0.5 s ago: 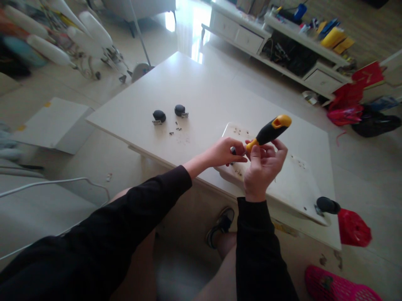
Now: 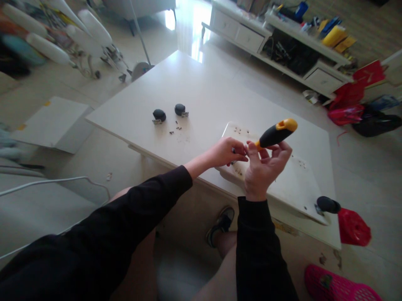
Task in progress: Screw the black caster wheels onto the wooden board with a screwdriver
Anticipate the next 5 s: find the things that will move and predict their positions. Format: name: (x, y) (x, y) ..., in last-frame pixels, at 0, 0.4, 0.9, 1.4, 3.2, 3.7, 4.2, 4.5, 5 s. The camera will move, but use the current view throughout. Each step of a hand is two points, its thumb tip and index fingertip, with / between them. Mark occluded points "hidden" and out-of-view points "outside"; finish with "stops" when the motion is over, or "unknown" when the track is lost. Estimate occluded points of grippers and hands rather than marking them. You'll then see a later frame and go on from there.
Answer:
yellow and black screwdriver: (267, 139) (267, 137) (265, 136) (266, 137) (263, 133) (267, 140) (267, 136) (262, 136) (261, 133)
right hand: (251, 144)/(272, 140) (260, 145)/(274, 139) stops

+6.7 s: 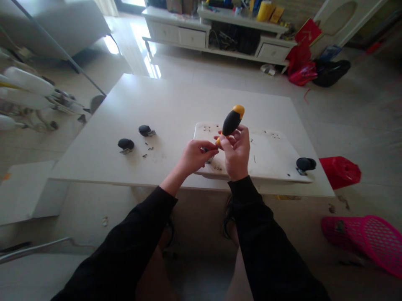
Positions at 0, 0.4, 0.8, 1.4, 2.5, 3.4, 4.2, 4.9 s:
yellow and black screwdriver: (227, 129) (234, 135) (229, 129) (230, 132) stops
left hand: (219, 152)/(218, 151) (217, 154)/(212, 154) (203, 160)/(208, 164) (206, 160)/(209, 163) (201, 153)/(210, 162) stops
right hand: (218, 136)/(228, 128) (218, 134)/(231, 128) (222, 134)/(233, 128) (219, 136)/(234, 127) (225, 133)/(237, 124) (226, 133)/(242, 122) (229, 132)/(245, 118) (223, 132)/(247, 120)

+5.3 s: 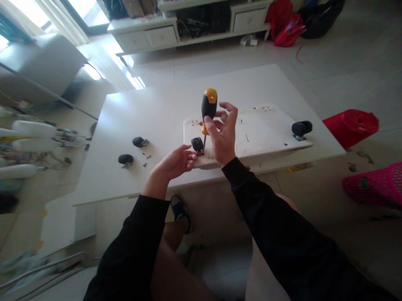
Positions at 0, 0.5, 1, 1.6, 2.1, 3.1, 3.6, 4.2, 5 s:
yellow and black screwdriver: (208, 115) (208, 115) (210, 116) (210, 114) (211, 113) (233, 110) (234, 110) (225, 112) (215, 115)
left hand: (191, 147)/(200, 154) (191, 147)/(201, 154) (191, 147)/(201, 154) (192, 148)/(201, 154) (193, 148)/(201, 154) (165, 156)/(165, 155) (149, 164)/(147, 161) (190, 152)/(187, 140) (197, 153)/(193, 142)
right hand: (206, 119)/(218, 102) (203, 121)/(219, 100) (202, 120)/(220, 99) (207, 118)/(220, 100) (207, 119)/(221, 98) (226, 111)/(246, 98) (228, 112)/(243, 101) (219, 115)/(233, 100) (212, 121)/(220, 102)

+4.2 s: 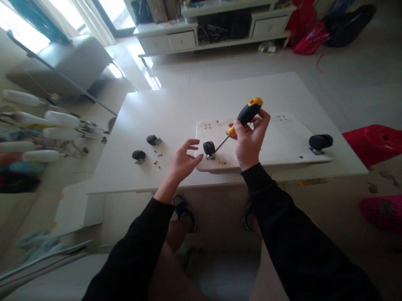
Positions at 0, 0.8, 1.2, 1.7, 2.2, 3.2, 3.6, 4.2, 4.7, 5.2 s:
yellow and black screwdriver: (242, 120) (232, 122) (223, 120) stops
left hand: (202, 155)/(200, 143) (208, 156)/(206, 146) (210, 150)/(212, 138) (218, 142)/(220, 145) (219, 140)/(222, 141) stops
right hand: (236, 122)/(251, 109) (228, 127)/(238, 110) (220, 127)/(225, 105) (219, 125)/(223, 107) (217, 125)/(223, 110) (218, 126)/(227, 112) (214, 125)/(227, 112) (215, 126)/(226, 112) (211, 128)/(225, 113) (211, 129)/(223, 114)

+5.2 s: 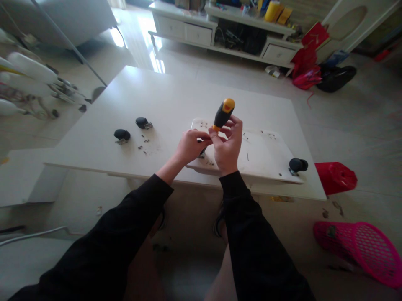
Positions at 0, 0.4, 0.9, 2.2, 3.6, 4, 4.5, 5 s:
yellow and black screwdriver: (219, 121) (219, 121) (221, 122) (218, 119) (217, 120) (226, 119) (258, 123) (257, 124)
left hand: (212, 140)/(212, 143) (213, 142)/(214, 143) (214, 142)/(214, 145) (213, 142)/(216, 143) (214, 142)/(210, 141) (211, 143)/(211, 139) (208, 148)/(212, 146) (211, 146)/(212, 147)
right hand: (209, 128)/(223, 117) (209, 128)/(224, 119) (210, 128)/(225, 119) (209, 127)/(222, 118) (209, 127)/(224, 113) (217, 124)/(234, 111) (255, 119)/(270, 120) (258, 120)/(271, 123)

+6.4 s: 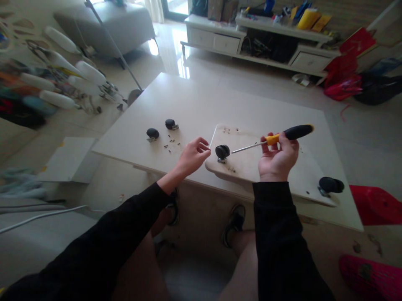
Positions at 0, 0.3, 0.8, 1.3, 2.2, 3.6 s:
yellow and black screwdriver: (280, 137) (263, 133) (237, 129) (236, 130) (236, 127) (234, 124)
left hand: (210, 151)/(209, 148) (214, 155)/(218, 149) (213, 158)/(226, 144) (213, 154)/(223, 152) (218, 148)/(228, 147) (228, 147)/(227, 147)
right hand: (280, 133)/(287, 135) (258, 130)/(275, 127) (227, 134)/(247, 122) (226, 133)/(245, 122) (227, 129)/(244, 118) (220, 130)/(237, 123)

